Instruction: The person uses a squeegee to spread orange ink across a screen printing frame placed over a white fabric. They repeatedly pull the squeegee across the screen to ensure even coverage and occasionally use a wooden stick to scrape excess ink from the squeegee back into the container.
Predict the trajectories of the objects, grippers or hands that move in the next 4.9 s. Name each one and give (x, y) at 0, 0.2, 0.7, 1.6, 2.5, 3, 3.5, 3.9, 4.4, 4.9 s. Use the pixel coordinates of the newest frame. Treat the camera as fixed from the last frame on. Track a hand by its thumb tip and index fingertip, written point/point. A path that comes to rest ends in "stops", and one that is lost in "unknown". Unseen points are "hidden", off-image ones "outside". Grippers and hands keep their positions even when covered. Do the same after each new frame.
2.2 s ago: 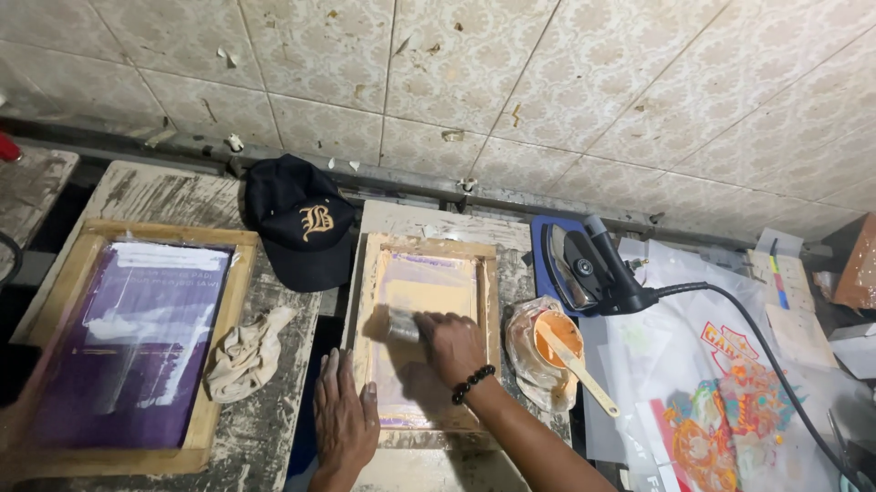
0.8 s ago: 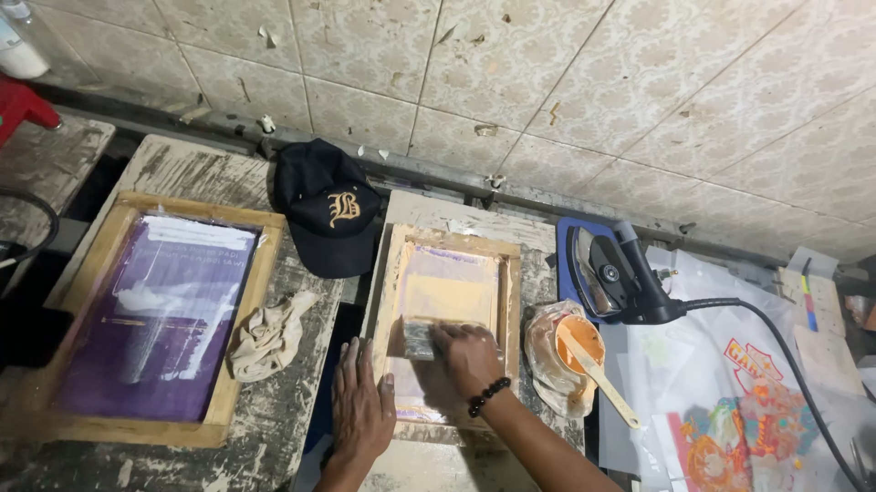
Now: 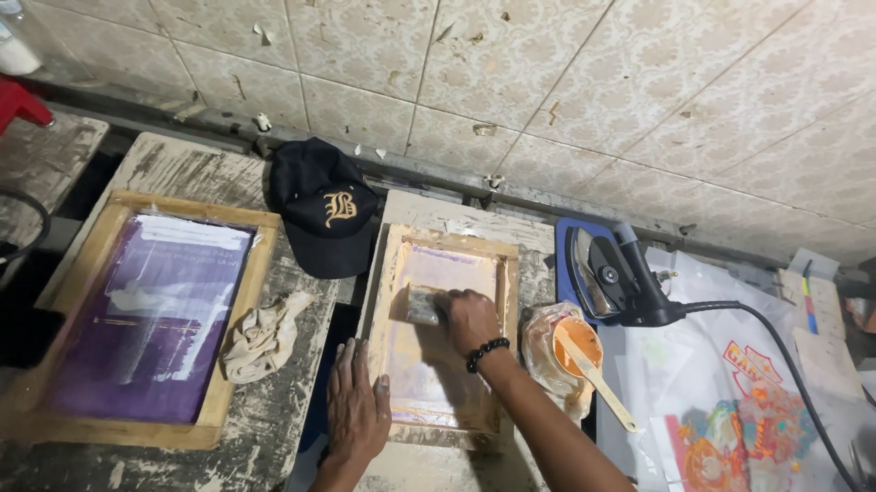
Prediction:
dark ink-stained squeegee: (434, 307) (429, 353) (431, 333) (432, 356) (440, 281) (450, 296) (443, 296) (423, 302) (437, 295) (446, 267)
right hand: (439, 310)/(438, 302) (442, 350)/(439, 346) (438, 338)/(432, 319) (439, 346)/(436, 344) (448, 281)/(451, 290) (458, 303)/(451, 298) (455, 296)/(453, 302) (428, 306)/(433, 304) (446, 309)/(438, 286) (461, 277)/(452, 269)

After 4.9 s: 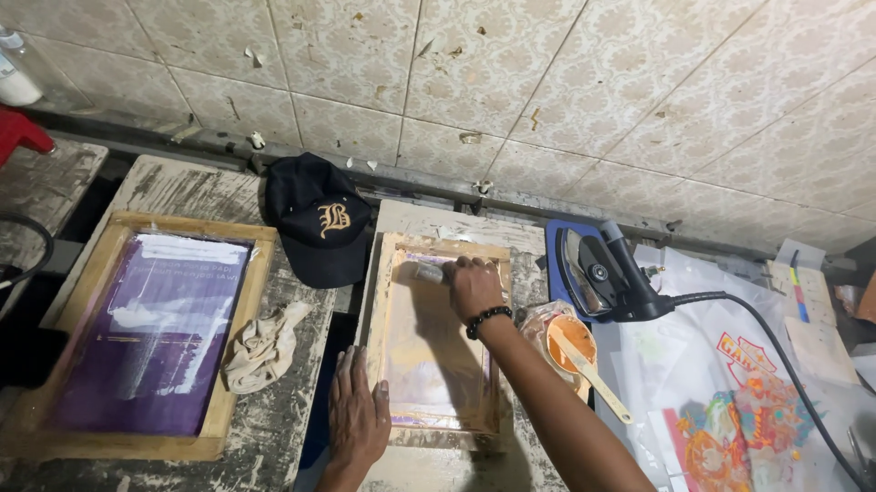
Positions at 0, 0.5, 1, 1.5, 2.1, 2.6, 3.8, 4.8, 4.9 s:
dark ink-stained squeegee: (439, 275) (446, 270) (437, 304) (441, 311) (439, 273) (425, 349) (437, 369) (479, 271) (485, 283)
right hand: (454, 283)/(446, 276) (463, 280)/(464, 274) (445, 314)/(445, 310) (450, 315)/(447, 301) (456, 276)/(454, 287) (437, 355)/(432, 353) (445, 388)/(433, 353) (478, 285)/(502, 257) (485, 290)/(505, 264)

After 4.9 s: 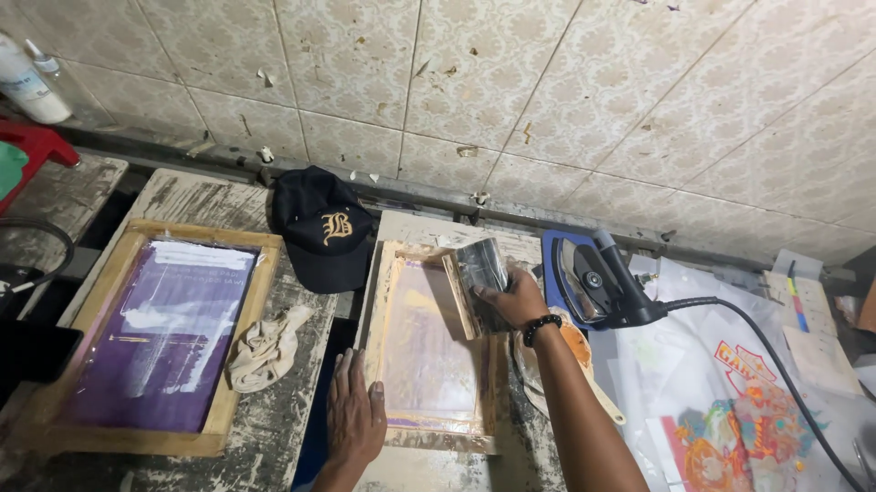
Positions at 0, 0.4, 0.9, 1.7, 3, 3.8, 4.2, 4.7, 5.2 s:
dark ink-stained squeegee: (478, 286) (479, 316) (468, 332) (411, 352) (435, 363) (434, 365) (432, 363) (427, 352) (424, 341)
flat wooden stick: (601, 394) (601, 394) (601, 394) (601, 394) (535, 343) (530, 338) (527, 344) (517, 366) (511, 386)
left hand: (374, 383)/(361, 351) (375, 381)/(360, 351) (457, 406)/(454, 387) (425, 353)/(447, 353) (415, 332)/(414, 337) (414, 328)/(404, 316) (413, 326)/(396, 312) (410, 313)/(392, 300) (407, 303)/(390, 292)
right hand: (477, 291)/(497, 268) (479, 319)/(509, 299) (481, 332)/(473, 329) (602, 391)/(630, 373) (565, 375)/(557, 362) (564, 363)/(555, 349) (563, 369)/(551, 354) (555, 388)/(546, 384) (548, 409)/(536, 398)

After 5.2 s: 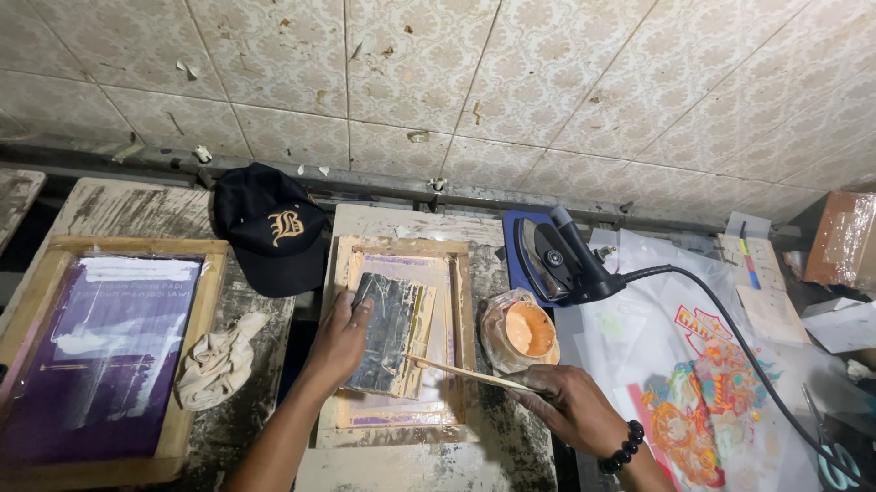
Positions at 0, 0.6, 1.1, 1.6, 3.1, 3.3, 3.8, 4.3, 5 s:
dark ink-stained squeegee: (389, 336) (350, 301) (333, 320) (340, 319) (384, 364) (391, 368) (396, 372) (400, 366) (413, 360)
flat wooden stick: (475, 374) (477, 367) (426, 332) (406, 351) (512, 305) (511, 310) (513, 315) (496, 336) (479, 379)
left hand: (367, 299)/(351, 289) (319, 275)/(319, 291) (297, 294)/(279, 286) (304, 292)/(285, 285) (386, 340)/(411, 363) (387, 345)/(406, 375) (393, 336)/(403, 333) (390, 333)/(393, 326) (399, 331)/(397, 326)
right hand: (512, 395)/(501, 384) (499, 391)/(494, 376) (434, 379)/(439, 339) (417, 392)/(421, 356) (538, 307)/(533, 301) (529, 308)/(531, 304) (542, 314)/(536, 311) (516, 337)/(524, 338) (507, 373)/(501, 371)

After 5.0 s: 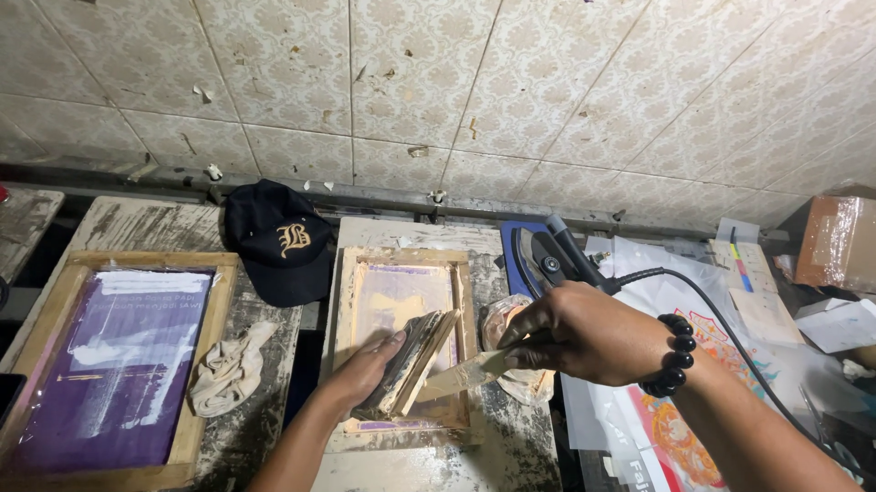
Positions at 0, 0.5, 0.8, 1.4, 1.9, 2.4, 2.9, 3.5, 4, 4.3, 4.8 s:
dark ink-stained squeegee: (416, 364) (421, 361) (368, 350) (338, 367) (341, 371) stops
flat wooden stick: (479, 370) (472, 394) (500, 354) (450, 336) (437, 334) (439, 341) (439, 361) (417, 372) (405, 364) (422, 383) (507, 394)
left hand: (402, 335)/(400, 332) (405, 330)/(406, 326) (358, 326)/(360, 335) (322, 337)/(326, 340) (326, 341)/(330, 342) (323, 344)/(328, 341) (332, 343)/(336, 343) (332, 339)/(335, 341) (321, 346)/(327, 342) (318, 344)/(323, 341) (326, 347)/(332, 346)
right hand: (504, 362)/(499, 362) (504, 385)/(511, 385) (539, 355)/(546, 367) (463, 371)/(459, 338) (433, 384)/(443, 344) (435, 393)/(444, 357) (447, 413)/(446, 378) (453, 408)/(437, 372) (438, 416)/(417, 374) (451, 427)/(432, 391) (563, 422)/(534, 409)

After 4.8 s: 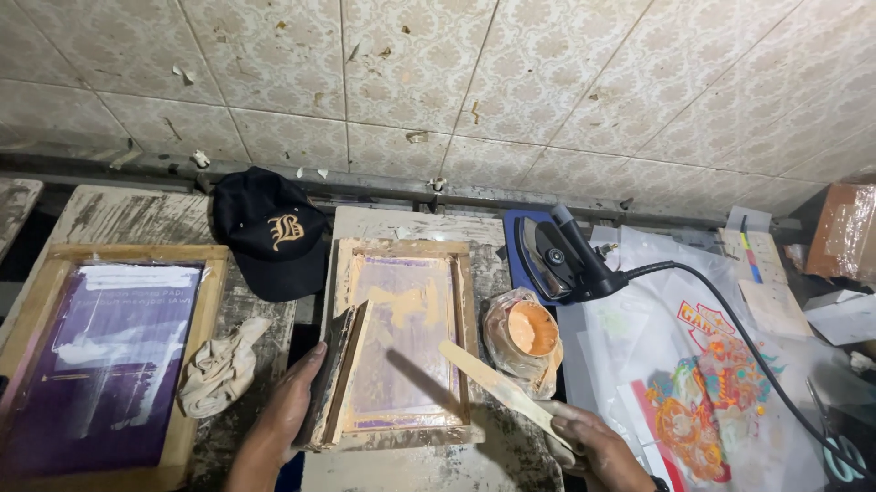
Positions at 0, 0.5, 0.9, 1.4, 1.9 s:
dark ink-stained squeegee: (337, 376) (328, 376) (319, 381) (327, 374) (328, 376)
flat wooden stick: (506, 392) (469, 386) (456, 383) (408, 347) (410, 361)
left hand: (318, 346)/(325, 343) (311, 346)/(317, 344) (300, 353)/(305, 349) (304, 345)/(311, 341) (309, 345)/(315, 340)
right hand: (564, 422)/(535, 406) (511, 425)/(500, 391) (477, 404)/(465, 387) (444, 384)/(424, 351) (451, 407)/(423, 365)

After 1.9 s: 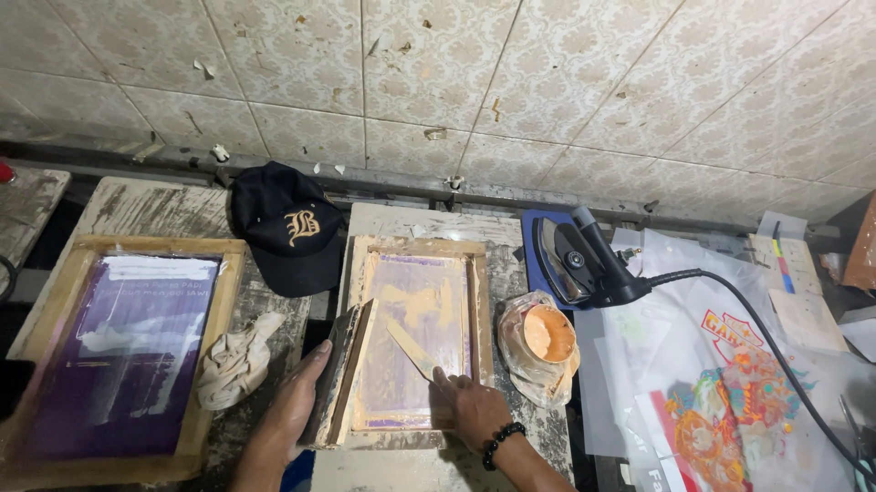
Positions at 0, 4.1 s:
dark ink-stained squeegee: (341, 374) (517, 360)
right hand: (462, 410)/(435, 365) (544, 378)/(556, 390)

